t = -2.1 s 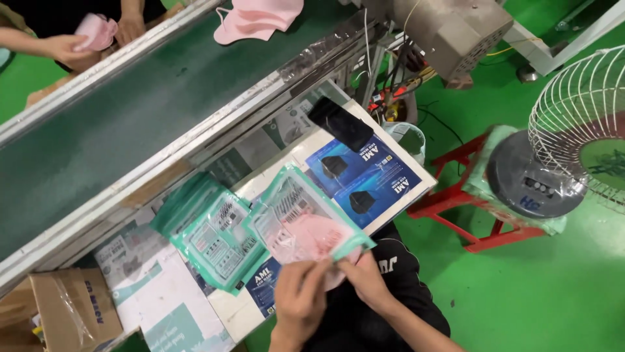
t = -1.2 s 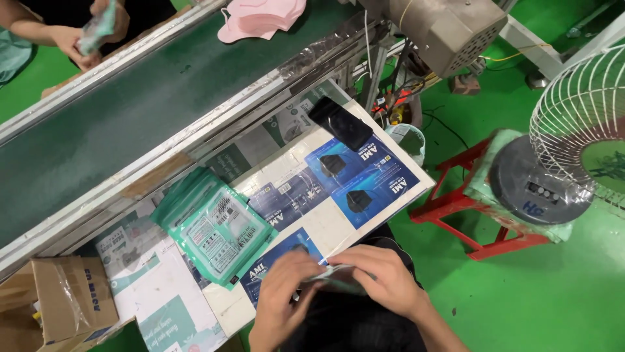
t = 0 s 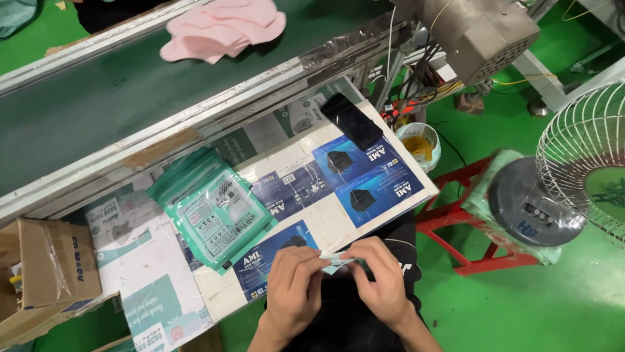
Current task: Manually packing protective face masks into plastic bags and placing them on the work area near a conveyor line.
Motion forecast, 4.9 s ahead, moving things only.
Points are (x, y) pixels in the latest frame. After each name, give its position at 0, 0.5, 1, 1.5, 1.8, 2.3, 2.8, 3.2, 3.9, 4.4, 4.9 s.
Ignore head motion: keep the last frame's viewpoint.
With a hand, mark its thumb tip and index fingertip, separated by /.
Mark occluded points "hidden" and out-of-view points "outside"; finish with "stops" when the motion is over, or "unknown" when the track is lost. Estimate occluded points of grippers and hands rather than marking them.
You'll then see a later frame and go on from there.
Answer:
teal bag filled with pink masks: (335, 262) (331, 257) (298, 228) (98, 121) (85, 122) stops
stack of pink face masks: (223, 31) (223, 31) (223, 31) (223, 31) (171, 67) (155, 79) (296, 189) (298, 207) (326, 215) (330, 202) (361, 179)
left hand: (321, 266)/(322, 259) (297, 254)/(296, 245) (238, 202)/(240, 201) (345, 209)/(346, 195) (333, 210)/(331, 208) (319, 193)/(325, 186) (303, 214)/(297, 198) (316, 222)/(312, 212) (340, 234)/(300, 188) (339, 227)/(322, 198) (316, 223)/(305, 205)
right hand: (351, 261)/(348, 251) (360, 251)/(358, 243) (330, 257)/(348, 216) (165, 128)/(172, 108) (170, 103)/(172, 46) (200, 94)/(174, 70) (319, 256)/(307, 228) (337, 256)/(328, 236) (344, 233)/(347, 180) (350, 224)/(350, 185) (360, 197)/(363, 180)

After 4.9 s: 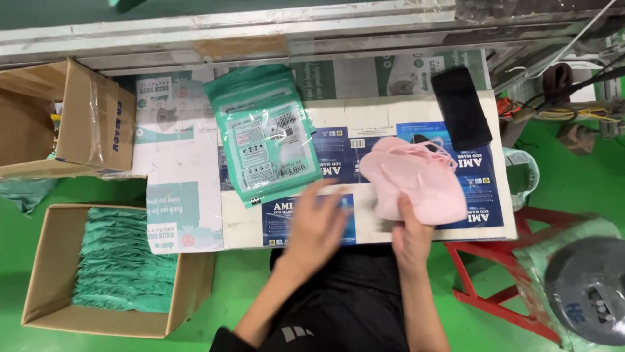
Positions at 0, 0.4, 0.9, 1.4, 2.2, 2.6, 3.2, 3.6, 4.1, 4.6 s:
stack of pink face masks: (414, 182) (411, 182) (362, 249) (441, 210) (387, 189) (359, 148) (385, 226) hidden hidden hidden
teal plastic zip bag: (270, 147) (270, 152) (369, 151) (410, 107) (356, 128) (372, 153) (393, 223) (399, 238) (380, 215) (358, 195)
teal plastic zip bag: hidden hidden (305, 142) (323, 156) stops
left hand: (345, 212)/(342, 190) (267, 205)/(273, 184) (347, 198)/(362, 179) (377, 168)/(404, 144) (383, 215)/(411, 183) (384, 200)/(398, 174) (384, 213)/(394, 200) (380, 232)/(393, 225) (343, 218)/(358, 204) (307, 194)/(305, 178)
right hand: (402, 199)/(413, 179) (402, 199)/(421, 180) (385, 247)/(367, 218) (429, 228)/(459, 202) (402, 201)/(414, 176) (387, 182)/(399, 159) (400, 228)/(414, 210) (410, 239)/(416, 225) (408, 215)/(411, 201) (388, 196)/(389, 184)

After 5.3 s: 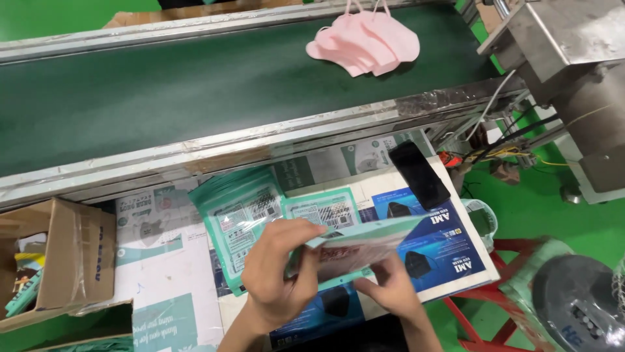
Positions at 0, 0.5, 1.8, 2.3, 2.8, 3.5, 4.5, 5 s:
stack of pink face masks: (352, 254) (174, 92) stops
teal plastic zip bag: (356, 249) (174, 91) stops
teal plastic zip bag: (324, 215) (324, 215) (324, 215) (324, 215) (324, 215) (324, 215) (344, 238) (390, 251)
stack of pink face masks: (363, 43) (276, 65) (442, 234) (454, 248) (453, 265) (467, 247) outside outside
left hand: (314, 239)/(317, 227) (345, 257)/(345, 241) (393, 239)/(382, 214) (411, 269)/(408, 237) (417, 282)/(401, 225) (411, 282)/(401, 261) (346, 294)/(353, 279) (400, 287)/(404, 273)
right hand: (363, 270)/(368, 232) (245, 96)/(263, 38) (436, 266)/(449, 251) (415, 268)/(440, 223) (409, 271)/(420, 238) (430, 261)/(441, 239) outside/(417, 335) (428, 315)/(421, 298)

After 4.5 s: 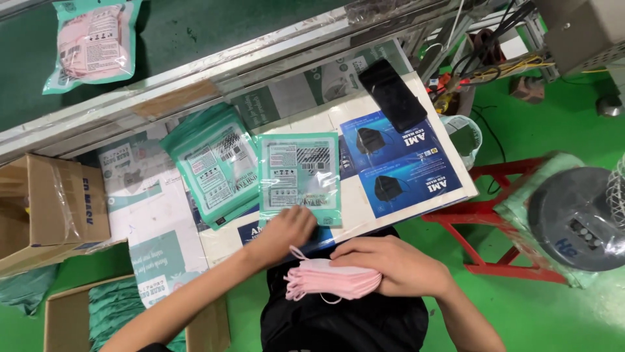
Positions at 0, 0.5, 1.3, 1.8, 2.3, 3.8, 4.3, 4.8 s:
teal plastic zip bag: (300, 180) (315, 182) (317, 112) (294, 156) (297, 120) (298, 129) (303, 140) (323, 168)
stack of pink face masks: (332, 280) (327, 253) (386, 198) (403, 167) (417, 175) (371, 190) (348, 176) (327, 168)
left hand: (299, 231)/(305, 217) (313, 215)/(320, 203) (321, 177)/(342, 146) (342, 181)/(346, 153) (319, 160)/(326, 135) (339, 166)/(340, 143) (339, 194)/(348, 168) (361, 225)/(370, 203)
right hand: (360, 283)/(336, 262) (346, 242)/(335, 226) (398, 212)/(412, 183) (394, 182)/(405, 160) (411, 198)/(443, 168) (358, 196)/(366, 168) (360, 191)/(356, 174) (362, 198)/(357, 178)

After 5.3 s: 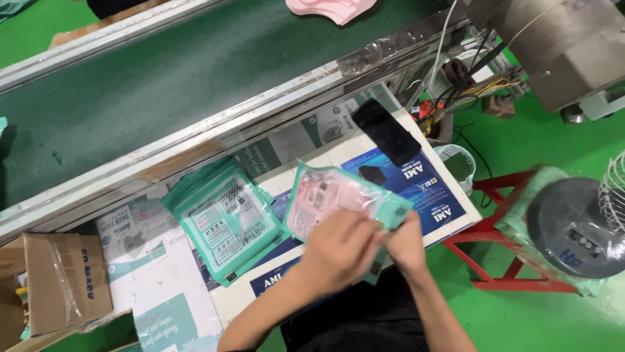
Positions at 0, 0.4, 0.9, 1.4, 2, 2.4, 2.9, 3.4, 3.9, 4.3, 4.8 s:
teal plastic zip bag: (340, 207) (376, 232) (372, 236) (340, 230) (267, 215) (114, 106) stops
stack of pink face masks: (330, 200) (370, 238) (365, 242) (320, 232) (270, 221) (115, 107) stops
stack of pink face masks: (330, 9) (330, 9) (330, 9) (330, 9) (330, 9) (191, 59) (207, 44) (318, 174) (333, 220) (338, 230) (354, 225)
left hand: (378, 237)/(377, 223) (364, 224)/(366, 209) (345, 241)/(352, 228) (278, 269)/(276, 244) (130, 253)/(92, 247) (129, 246)/(54, 248) (230, 158)/(193, 127) (306, 201)/(312, 184) (339, 250)/(303, 204) (350, 256)/(330, 217) (358, 260)/(342, 239)
right hand: (374, 229)/(372, 211) (386, 226)/(386, 212) (378, 235)/(374, 221) (349, 230)/(343, 219) (276, 239)/(273, 218) (182, 97)/(166, 40) (230, 81)/(207, 38) (342, 188)/(396, 148) (348, 240)/(353, 204) (349, 253)/(344, 231) (359, 247)/(360, 228)

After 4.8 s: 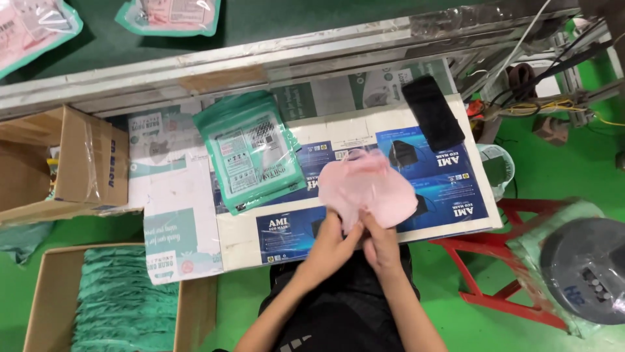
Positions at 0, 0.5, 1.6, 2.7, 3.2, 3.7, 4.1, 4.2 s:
stack of pink face masks: (366, 191) (393, 202) (402, 210) (345, 210) (340, 183) (386, 187) (388, 217) (371, 213)
teal plastic zip bag: (253, 156) (259, 165) (300, 162) (298, 181) (341, 183) (394, 202) (395, 221) (388, 217)
left hand: (361, 225)/(351, 201) (264, 213)/(267, 191) (326, 220)/(338, 193) (341, 233)/(358, 213) (359, 234)/(373, 212) (391, 232)/(403, 217) (372, 210)/(379, 193) (368, 202)/(381, 183)
right hand: (363, 217)/(369, 200) (388, 219)/(405, 196) (392, 228)/(410, 198) (365, 221)/(368, 182) (366, 217)/(365, 203) (385, 241)/(393, 219) (419, 228)/(418, 205) (410, 218)/(419, 210)

